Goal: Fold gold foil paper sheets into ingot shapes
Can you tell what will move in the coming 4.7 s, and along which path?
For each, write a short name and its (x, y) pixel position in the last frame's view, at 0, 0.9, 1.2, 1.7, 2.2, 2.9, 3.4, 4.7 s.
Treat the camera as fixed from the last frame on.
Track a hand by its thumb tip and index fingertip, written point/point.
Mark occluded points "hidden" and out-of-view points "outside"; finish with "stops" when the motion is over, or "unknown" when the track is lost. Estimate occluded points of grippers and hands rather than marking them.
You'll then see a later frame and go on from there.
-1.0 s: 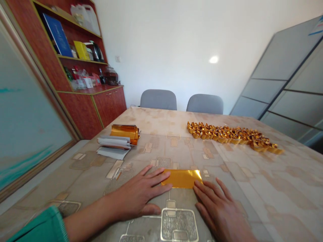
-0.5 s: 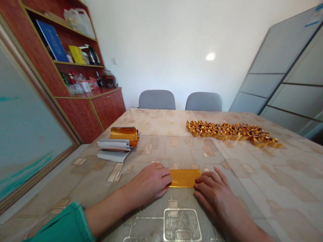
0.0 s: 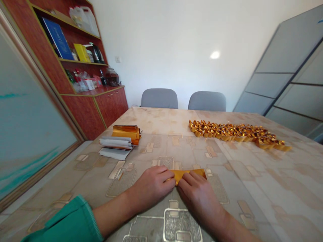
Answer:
gold foil paper sheet: (183, 175) (177, 182) (176, 182) (179, 179) (180, 179) (180, 179) (181, 180) (189, 195)
left hand: (175, 184)/(170, 187) (169, 176)/(170, 182) (165, 178)/(169, 184) (169, 180)/(169, 180) (171, 178)/(167, 177) (169, 176)/(164, 175) (178, 206)/(181, 193) (171, 197)/(180, 189)
right hand: (179, 186)/(180, 190) (178, 183)/(181, 192) (177, 193)/(179, 194) (184, 181)/(185, 190) (185, 182)/(184, 187) (186, 185)/(185, 188) (186, 185)/(185, 186) (197, 181)/(184, 187)

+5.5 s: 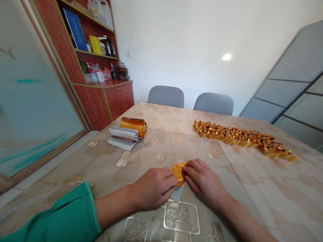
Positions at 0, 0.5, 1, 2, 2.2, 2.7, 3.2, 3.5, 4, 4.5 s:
gold foil paper sheet: (179, 176) (175, 182) (174, 176) (174, 175) (174, 175) (176, 173) (177, 174) (179, 174) (180, 174) (182, 173)
left hand: (174, 187)/(173, 191) (169, 195)/(170, 191) (164, 190)/(163, 191) (163, 182)/(163, 181) (166, 180)/(170, 179) (171, 189)/(174, 185) (173, 190)/(179, 188) (176, 178)/(178, 179) stops
right hand: (186, 175)/(182, 174) (178, 190)/(178, 191) (179, 183)/(180, 189) (177, 179)/(181, 183) (177, 179)/(180, 181) (182, 179)/(182, 180) (181, 179)/(176, 172) (182, 179)/(176, 167) (186, 183)/(179, 175) (188, 194)/(182, 186)

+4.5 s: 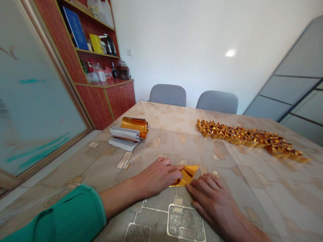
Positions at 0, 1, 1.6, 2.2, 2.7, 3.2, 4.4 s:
gold foil paper sheet: (186, 175) (183, 176) (183, 177) (188, 187) (184, 186) (184, 187) (182, 181)
left hand: (179, 183)/(180, 181) (177, 186)/(178, 180) (177, 179)/(180, 167) (181, 192)/(181, 191) (179, 202)/(181, 193) (173, 194)/(175, 189) (175, 192)/(186, 186)
right hand: (192, 199)/(185, 189) (188, 181)/(189, 172) (194, 171)/(194, 175) (197, 196)/(196, 198) (187, 198)/(183, 182) (193, 198)/(184, 186) (187, 177)/(191, 182)

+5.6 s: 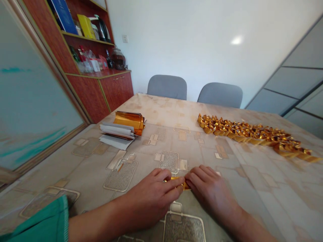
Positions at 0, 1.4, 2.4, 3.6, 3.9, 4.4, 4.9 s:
gold foil paper sheet: (182, 183) (186, 184) (186, 179) (192, 185) (184, 169) (181, 164) (173, 157)
left hand: (173, 199)/(185, 193) (170, 214)/(182, 198) (184, 183)/(183, 182) (192, 181)/(185, 182) (186, 172)/(179, 172) (182, 170)/(175, 170) (173, 158)/(168, 161)
right hand: (187, 181)/(188, 185) (198, 221)/(188, 194) (184, 179)/(186, 185) (199, 168)/(202, 182) (186, 182)/(185, 184) (188, 180)/(185, 185) (191, 173)/(188, 183)

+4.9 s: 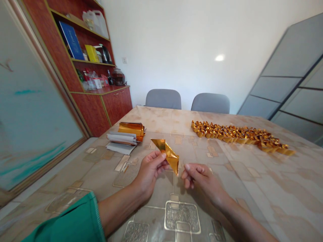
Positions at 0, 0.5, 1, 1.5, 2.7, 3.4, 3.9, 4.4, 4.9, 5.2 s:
gold foil paper sheet: (169, 155) (178, 171) (177, 169) (176, 161) (175, 163) (177, 165) (175, 163) (175, 163) (175, 163) (176, 166)
left hand: (170, 155)/(166, 159) (178, 170)/(176, 169) (178, 166)/(173, 169) (181, 170)/(176, 169) (178, 166)/(177, 164) (180, 169)/(180, 167) (179, 167)/(178, 167) (178, 166)/(178, 166) (179, 166)/(177, 167) (180, 172)/(178, 173)
right hand: (184, 166)/(183, 175) (184, 177)/(178, 176) (183, 183)/(177, 178) (182, 169)/(184, 176) (179, 174)/(185, 175) (179, 174)/(186, 178) (179, 173)/(183, 179) (178, 173)/(185, 180) stops

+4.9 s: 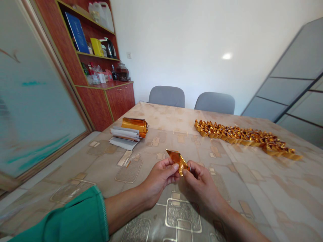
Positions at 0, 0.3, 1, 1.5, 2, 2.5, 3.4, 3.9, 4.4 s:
gold foil paper sheet: (178, 161) (179, 164) (185, 163) (183, 175) (185, 175) (186, 178) (179, 169) (181, 169) (180, 162)
left hand: (182, 165)/(180, 165) (183, 170)/(181, 171) (179, 166)/(183, 169) (183, 171)/(178, 172) (184, 169)/(177, 170) (186, 171)/(183, 168) (177, 165)/(175, 163) (179, 166)/(174, 164) (182, 167)/(176, 167)
right hand: (182, 168)/(187, 179) (180, 169)/(181, 178) (194, 159)/(192, 173) (187, 165)/(188, 168) (187, 168)/(187, 167) (188, 165)/(190, 173) (186, 179)/(178, 170) (186, 179)/(176, 177) (183, 171)/(184, 174)

